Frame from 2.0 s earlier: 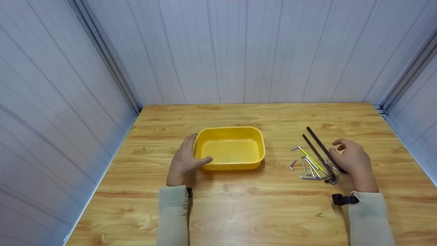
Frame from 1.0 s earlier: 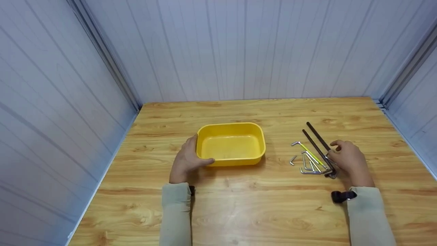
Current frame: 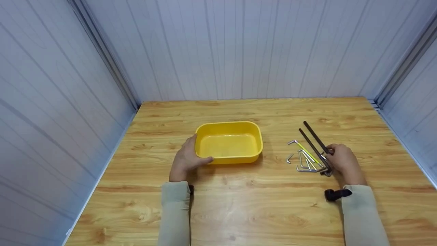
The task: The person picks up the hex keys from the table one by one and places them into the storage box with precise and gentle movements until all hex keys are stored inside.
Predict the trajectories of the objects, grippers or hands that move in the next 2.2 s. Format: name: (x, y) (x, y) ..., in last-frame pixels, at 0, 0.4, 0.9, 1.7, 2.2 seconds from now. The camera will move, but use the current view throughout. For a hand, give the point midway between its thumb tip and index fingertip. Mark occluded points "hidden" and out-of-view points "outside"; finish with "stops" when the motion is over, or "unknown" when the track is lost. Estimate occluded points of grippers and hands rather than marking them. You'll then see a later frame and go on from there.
large black hex key: (322, 143) (321, 143) (322, 142) (300, 121) (276, 120)
right hand: (324, 150) (325, 151) (328, 151) (308, 129) (286, 126)

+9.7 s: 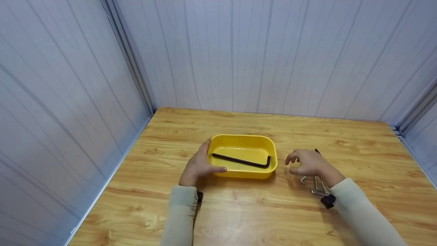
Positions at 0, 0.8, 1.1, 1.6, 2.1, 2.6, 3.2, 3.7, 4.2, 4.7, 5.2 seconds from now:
small silver hex key: (303, 178) (303, 178) (303, 178) (303, 178) (304, 178) (300, 180) (299, 179) (297, 171) (293, 163) (278, 155) (265, 152)
right hand: (286, 166) (296, 175) (298, 177) (299, 178) (300, 179) (298, 178) (299, 178) (295, 170) (291, 162) (277, 155) (264, 152)

